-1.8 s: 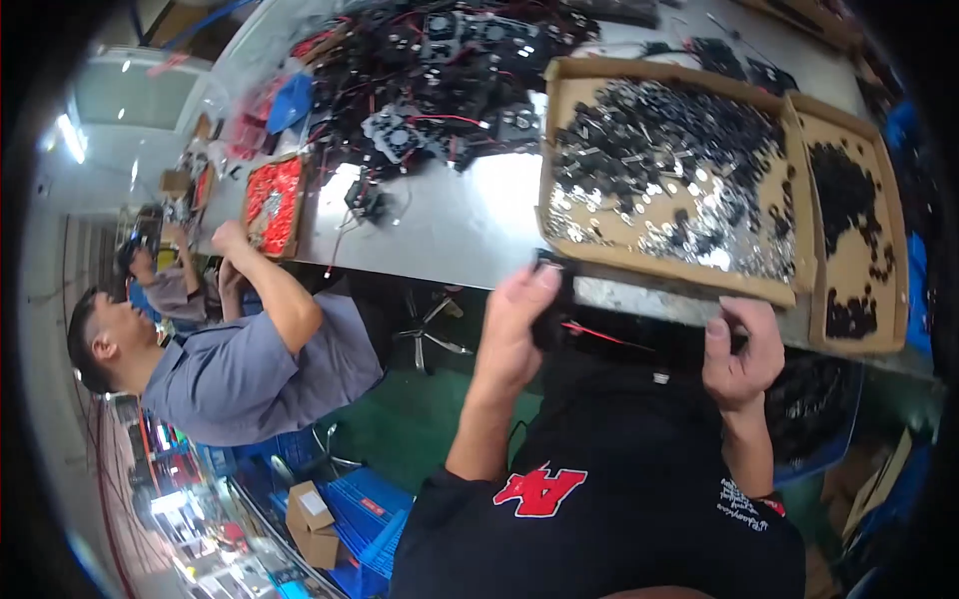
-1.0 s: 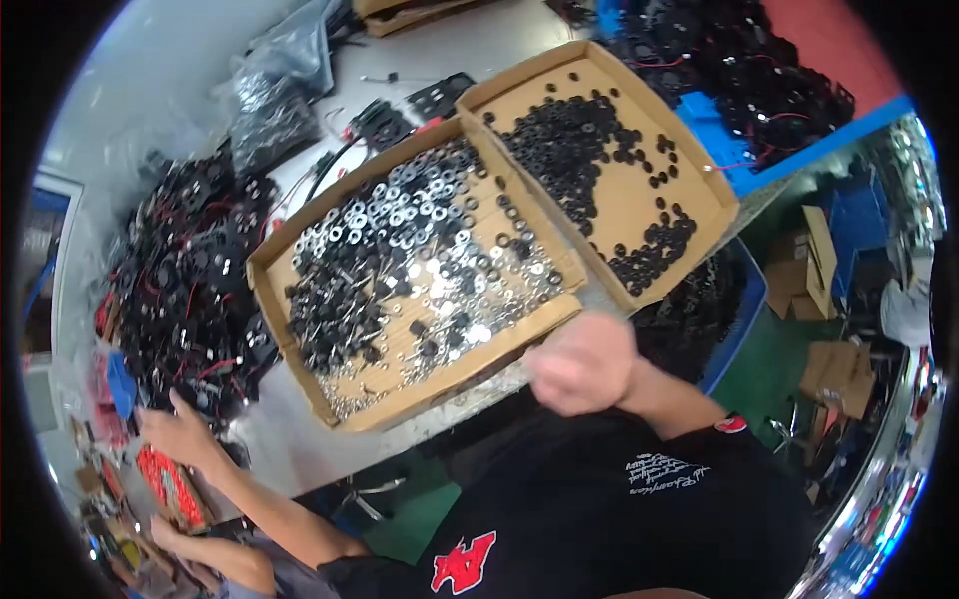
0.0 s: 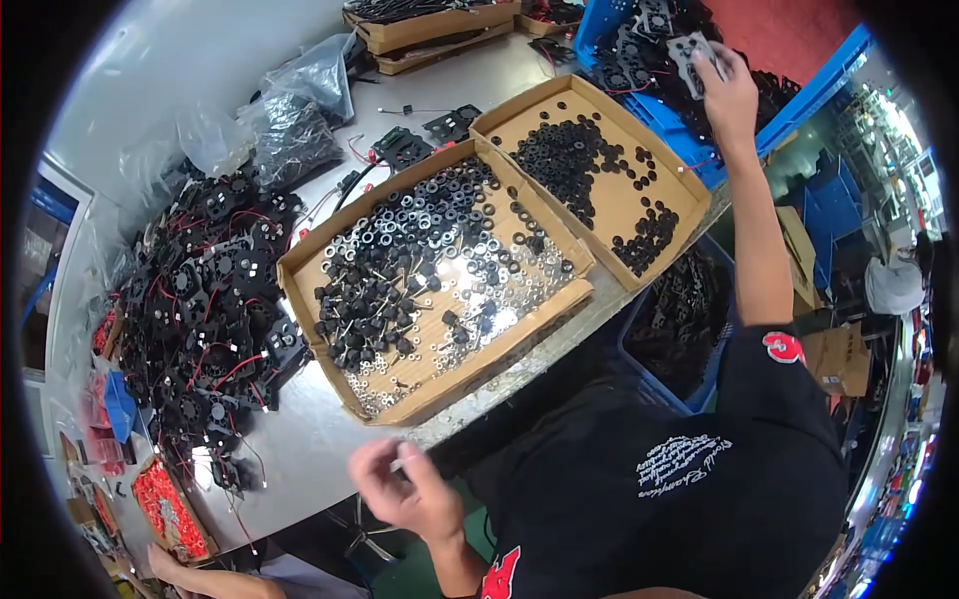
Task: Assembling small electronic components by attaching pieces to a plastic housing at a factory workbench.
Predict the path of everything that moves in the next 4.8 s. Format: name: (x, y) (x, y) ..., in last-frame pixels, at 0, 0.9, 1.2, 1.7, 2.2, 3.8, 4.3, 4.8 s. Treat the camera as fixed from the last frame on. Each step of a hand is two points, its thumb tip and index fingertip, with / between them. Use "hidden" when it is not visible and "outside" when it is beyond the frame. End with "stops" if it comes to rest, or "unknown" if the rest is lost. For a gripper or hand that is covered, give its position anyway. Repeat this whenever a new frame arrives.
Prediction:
black plastic housing with red wire: (692, 63) (485, 370) (440, 402) (437, 425) (431, 445) (473, 428) (487, 423) (508, 369)
screw with black knob head: hidden hidden hidden hidden (426, 281) (605, 169) (593, 165) hidden
left hand: (411, 448)/(391, 443) (474, 389)/(451, 373) (420, 404)/(398, 367) (482, 413)/(417, 378) (465, 430)/(413, 402) (510, 422)/(449, 381) (506, 433)/(487, 377) (550, 353)/(507, 330)
right hand: (704, 52)/(710, 42) (513, 326)/(511, 309) (518, 403)/(521, 396) (550, 261)/(547, 255) (441, 276)/(432, 263) (606, 177)/(606, 162) (599, 171)/(601, 160) (567, 197)/(565, 189)

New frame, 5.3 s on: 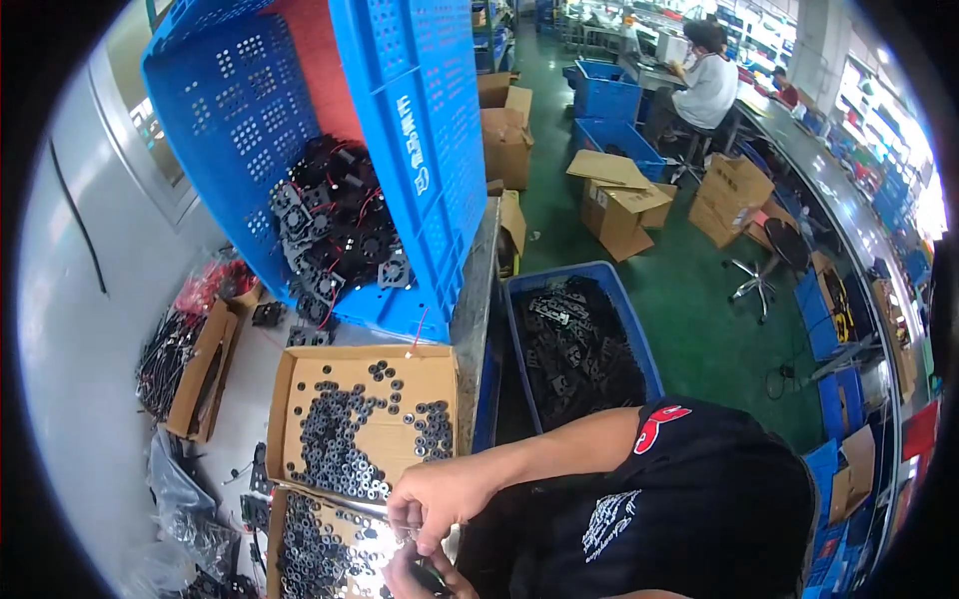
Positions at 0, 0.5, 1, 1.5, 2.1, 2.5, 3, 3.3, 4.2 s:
black plastic housing with red wire: (427, 575) outside outside outside outside outside outside outside outside
left hand: (441, 550)/(412, 543) (456, 585)/(432, 576) outside outside outside outside outside/(419, 598) outside outside
right hand: (429, 551)/(412, 535) (457, 585)/(439, 575) outside outside outside outside outside outside outside

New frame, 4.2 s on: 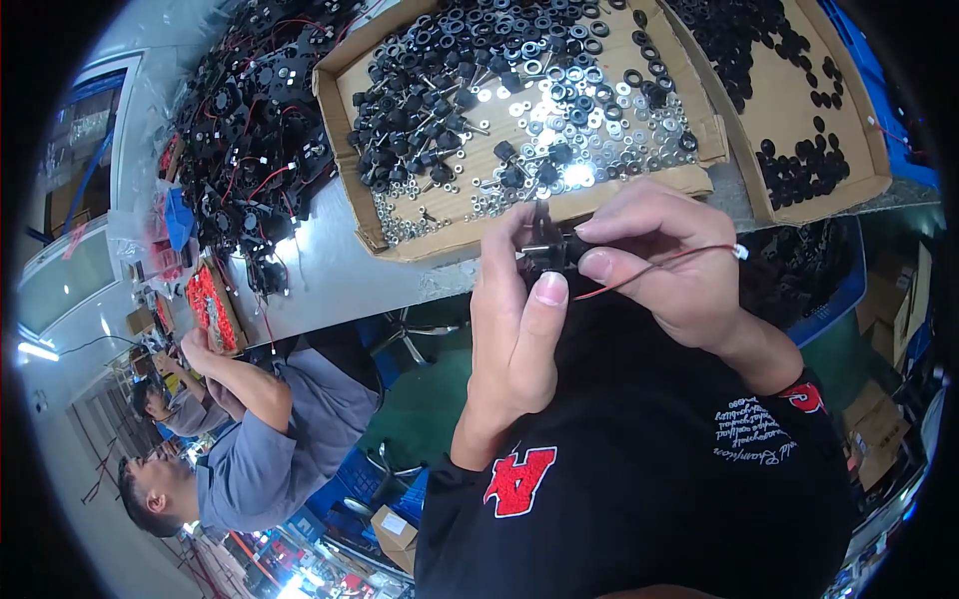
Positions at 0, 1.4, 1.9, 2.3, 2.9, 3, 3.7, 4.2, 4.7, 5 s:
black plastic housing with red wire: (544, 258) (508, 312) (506, 324) (503, 342) (522, 339) (534, 332) (564, 325) (560, 331) (552, 358) (539, 365)
screw with black knob head: (569, 250) (515, 320) (507, 337) (501, 358) (518, 352) (530, 342) (570, 338) (568, 337) (565, 366) (559, 367)
left hand: (558, 273)/(524, 205) (541, 317)/(481, 263) (527, 315)/(477, 279) (529, 321)/(474, 300) (542, 323)/(495, 300) (550, 319)/(507, 292) (580, 318)/(539, 279) (561, 325)/(526, 286) (561, 366)/(524, 323) (539, 386)/(519, 334)
right hand: (599, 265)/(587, 235) (542, 304)/(526, 270) (523, 329)/(516, 230) (531, 328)/(514, 258) (618, 332)/(623, 316) (632, 310)/(637, 286) (572, 334)/(568, 300) (568, 329)/(569, 300) (558, 354)/(562, 330) (553, 350)/(558, 343)

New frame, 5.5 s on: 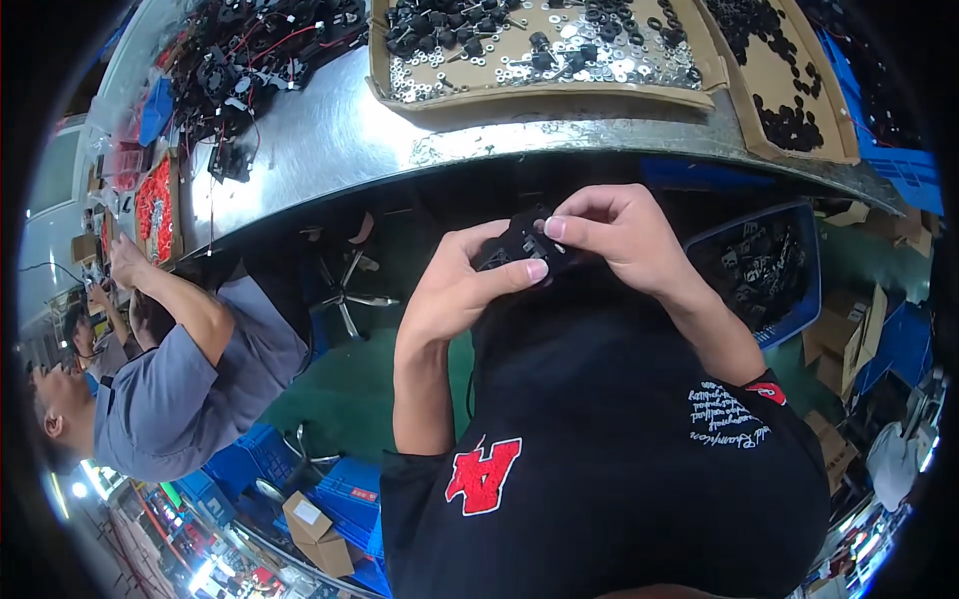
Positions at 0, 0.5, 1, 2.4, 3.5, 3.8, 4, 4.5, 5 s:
black plastic housing with red wire: (523, 252) (533, 245) (509, 273) (545, 247) (514, 186) (508, 177) (507, 168) (509, 163) (523, 170)
screw with black knob head: (557, 247) (550, 236) (522, 252) (553, 221) (534, 168) (526, 149) (526, 143) hidden hidden
black plastic ring: hidden hidden hidden hidden hidden (634, 39) (600, 52) (523, 133) (540, 141)
left hand: (549, 271)/(549, 248) (547, 259)/(546, 244) (518, 269)/(525, 247) (558, 233)/(567, 210) (518, 176)/(521, 165) (503, 155)/(519, 151) (501, 145)/(518, 146) (516, 139)/(532, 138) (535, 154)/(545, 146)
right hand: (554, 223)/(552, 227) (553, 210)/(546, 226) (540, 237)/(521, 237) (592, 244)/(571, 202) (647, 23)/(651, 10) (642, 31)/(650, 22) (611, 41)/(599, 31) (549, 146)/(520, 107) (569, 154)/(538, 111)

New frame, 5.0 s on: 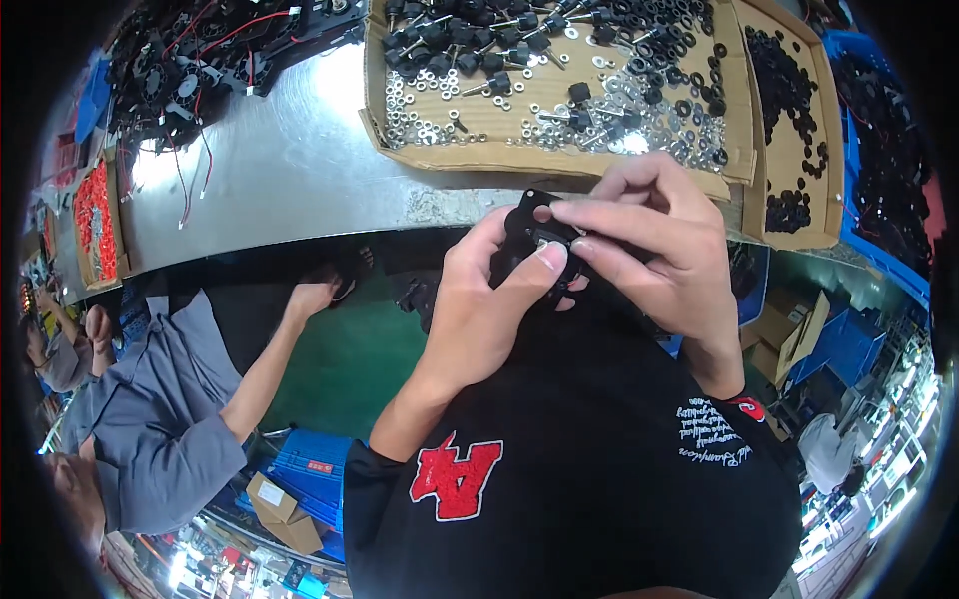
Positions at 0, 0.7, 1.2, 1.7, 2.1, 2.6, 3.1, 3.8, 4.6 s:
black plastic housing with red wire: (539, 249) (584, 353) (564, 329) (539, 305) (541, 307) (540, 276) (529, 250) (377, 253) (359, 341)
screw with black knob head: hidden hidden hidden (556, 272) (558, 273) (561, 245) (555, 218) (372, 215) (342, 311)
black plastic ring: (566, 229) (612, 336) (588, 317) (556, 273) (558, 275) (560, 246) (553, 218) (372, 218) (335, 327)
small silver nut: hidden hidden hidden hidden (682, 111) (593, 246) (583, 235) hidden hidden
left hand: (560, 244)/(561, 214) (603, 365)/(608, 315) (588, 326)/(586, 292) (549, 292)/(554, 253) (555, 298)/(559, 262) (559, 263)/(556, 232) (550, 235)/(538, 202) (355, 241)/(383, 202) (324, 343)/(355, 277)
right hand: (591, 242)/(574, 200) (630, 344)/(621, 331) (610, 323)/(599, 307) (675, 112)/(681, 105) (687, 112)/(697, 106) (617, 249)/(606, 229) (607, 217)/(599, 195) (606, 136)/(604, 125) (547, 358)/(544, 345)

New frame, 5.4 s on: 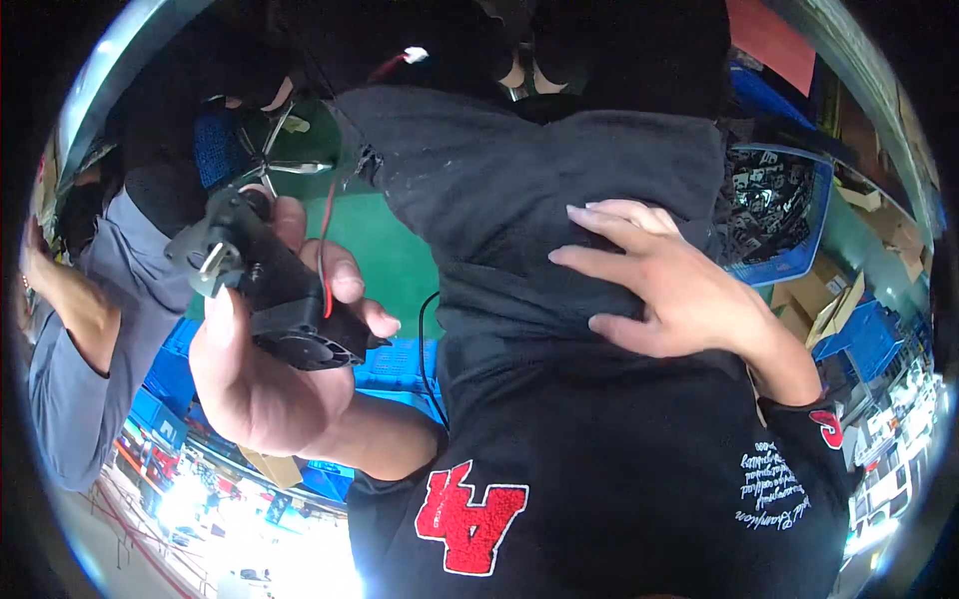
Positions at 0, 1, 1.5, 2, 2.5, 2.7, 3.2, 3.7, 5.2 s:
black plastic housing with red wire: (270, 285) (269, 312) (280, 132) outside outside hidden hidden hidden hidden
screw with black knob head: (235, 228) (288, 272) (331, 83) hidden hidden hidden hidden hidden hidden
black plastic ring: (223, 256) hidden hidden outside hidden hidden hidden hidden hidden
left hand: (203, 299)/(269, 176) (259, 427)/(291, 196) (255, 118)/(323, 75) unknown
right hand: (615, 313)/(577, 250) (674, 347)/(669, 328) (657, 189)/(656, 138) unknown

